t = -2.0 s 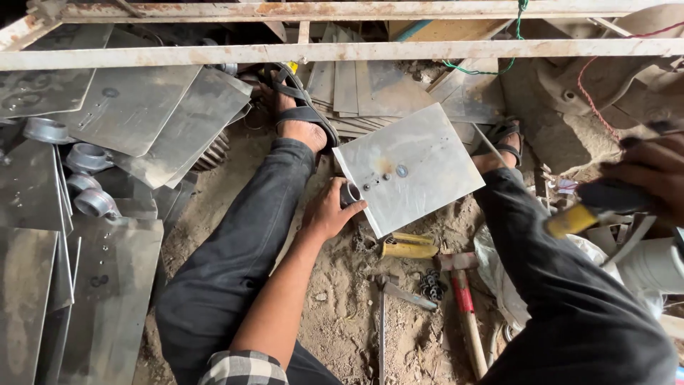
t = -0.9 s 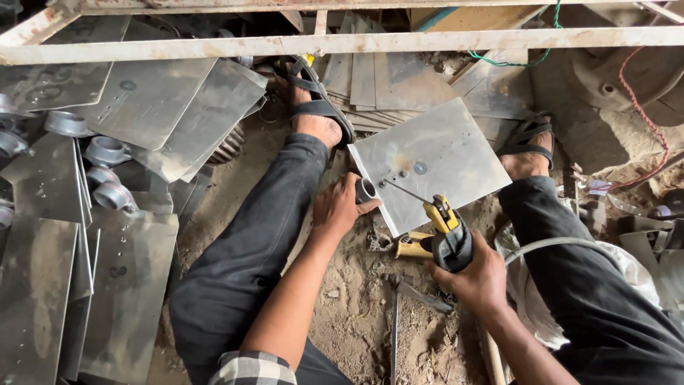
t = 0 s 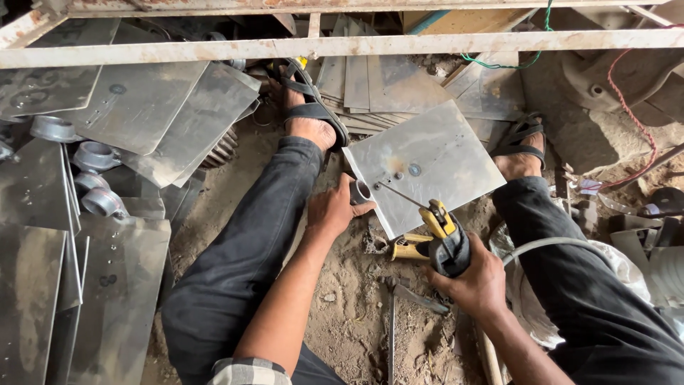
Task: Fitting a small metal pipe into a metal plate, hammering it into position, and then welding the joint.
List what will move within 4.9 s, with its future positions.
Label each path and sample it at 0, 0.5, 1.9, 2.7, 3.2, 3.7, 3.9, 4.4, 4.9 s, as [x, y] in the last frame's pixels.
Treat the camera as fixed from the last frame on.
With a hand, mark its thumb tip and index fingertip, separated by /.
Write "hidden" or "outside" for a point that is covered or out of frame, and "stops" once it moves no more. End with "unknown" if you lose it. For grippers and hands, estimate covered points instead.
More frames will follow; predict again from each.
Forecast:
left hand: [376, 205]/[347, 184] [374, 203]/[347, 185] [372, 202]/[347, 182] [375, 203]/[346, 182] [353, 180]/[352, 189] [375, 203]/[348, 181] stops

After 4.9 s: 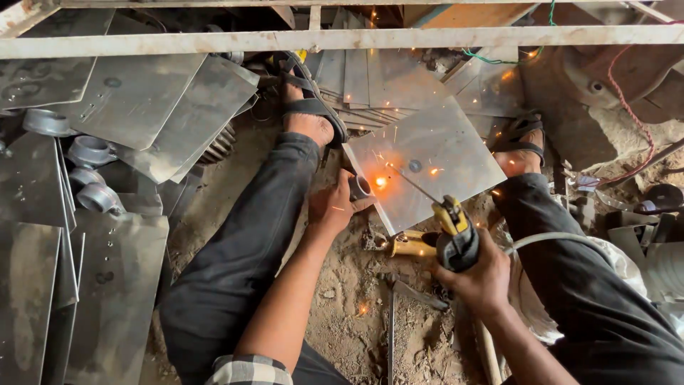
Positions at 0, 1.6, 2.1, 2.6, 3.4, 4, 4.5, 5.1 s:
hammer with red-banded wooden handle: [483, 329] [483, 329] [483, 329] [479, 291] [508, 231] [511, 181] [498, 152] [478, 145]

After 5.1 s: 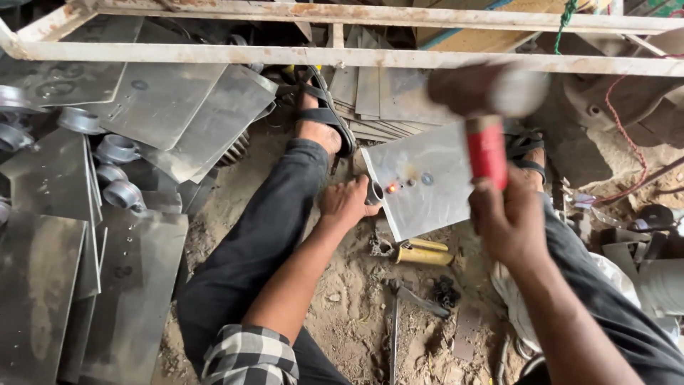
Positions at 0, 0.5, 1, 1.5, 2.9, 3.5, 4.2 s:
metal plate with pipe socket: [433, 179] [436, 181] [453, 172] [440, 181] [438, 173] [430, 178] [435, 178]
hammer with red-banded wooden handle: [487, 154] [481, 168] [435, 203] [424, 213] [433, 194] [444, 199] [510, 167]
right hand: [477, 185]/[470, 191] [475, 198]/[469, 209] [434, 226]/[443, 231] [438, 224]/[444, 239] [446, 217]/[451, 225] [457, 224]/[454, 232] [497, 199]/[489, 214]

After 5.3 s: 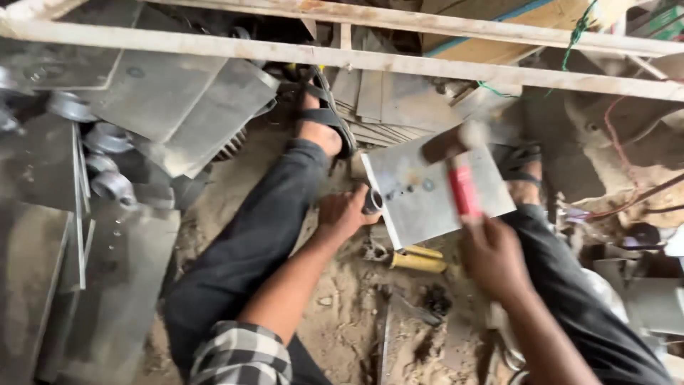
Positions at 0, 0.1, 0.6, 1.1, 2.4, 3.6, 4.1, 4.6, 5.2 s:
hammer with red-banded wooden handle: [464, 190] [535, 174] [503, 184] [454, 197] [490, 177] [480, 191] [449, 197] [429, 226] [431, 223]
right hand: [475, 226]/[472, 232] [519, 219]/[510, 222] [501, 213]/[496, 222] [459, 225]/[462, 234] [486, 222]/[497, 207] [485, 235]/[487, 225] [456, 237]/[460, 249] [436, 254]/[446, 267] [445, 249]/[453, 261]

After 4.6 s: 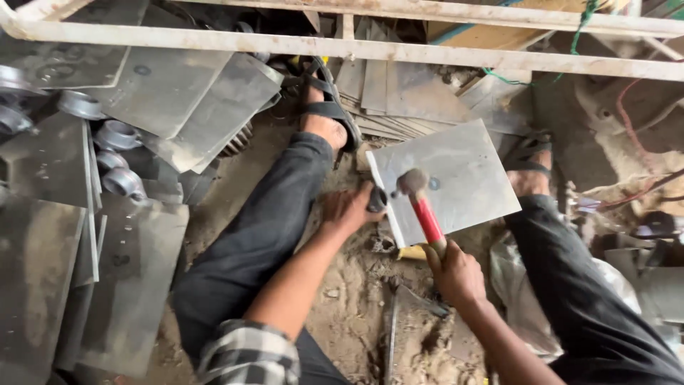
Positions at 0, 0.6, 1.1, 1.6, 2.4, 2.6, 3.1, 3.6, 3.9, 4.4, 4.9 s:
metal plate with pipe socket: [444, 182] [445, 180] [436, 183] [439, 185] [440, 190] [435, 188] [433, 190] [439, 187] [437, 185] [438, 189] [457, 202]
hammer with red-banded wooden handle: [427, 221] [430, 218] [465, 264] [382, 317] [394, 337] stops
left hand: [381, 217]/[365, 189] [385, 217]/[367, 187] [384, 211]/[364, 188] [388, 210]/[370, 188] [388, 212]/[372, 177] [383, 215]/[364, 188] [374, 216]/[364, 208] [394, 214]/[375, 182] [391, 208]/[378, 192] [389, 208]/[375, 192] [393, 213]/[379, 207]
right hand: [434, 248]/[445, 261] [443, 243]/[451, 254] [482, 293]/[489, 282] [410, 328]/[411, 319] [443, 299]/[448, 301] [449, 288]/[452, 285] [457, 257]/[452, 250] [461, 254]/[462, 254] [461, 254]/[461, 249] [500, 233]/[486, 225] [539, 219]/[523, 217]

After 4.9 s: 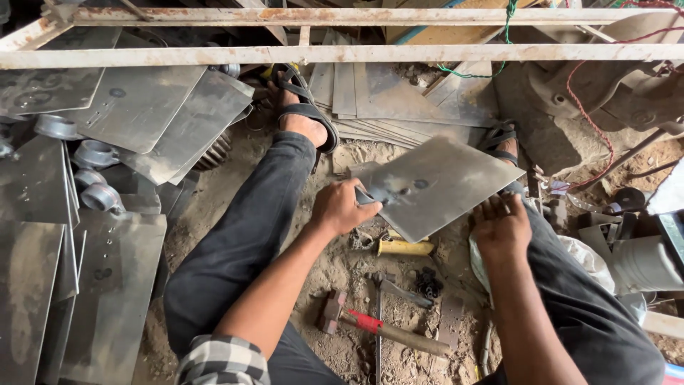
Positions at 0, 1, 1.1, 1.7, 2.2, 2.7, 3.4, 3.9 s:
metal plate with pipe socket: [436, 187] [442, 157] [442, 156] [444, 158] [444, 158] [446, 161] [445, 166] [429, 178]
left hand: [375, 204]/[362, 200] [359, 191]/[357, 201] [358, 190]/[357, 200] [360, 193]/[356, 204] [359, 192]/[355, 204] [361, 192]/[354, 205] [368, 197]/[359, 207] [381, 204]/[364, 195]
right hand: [519, 198]/[503, 197] [402, 205]/[403, 198] [401, 206]/[402, 199] [397, 207]/[398, 200] [401, 206]/[398, 208] [401, 205]/[395, 205] [445, 199]/[411, 211] [478, 209]/[415, 186]

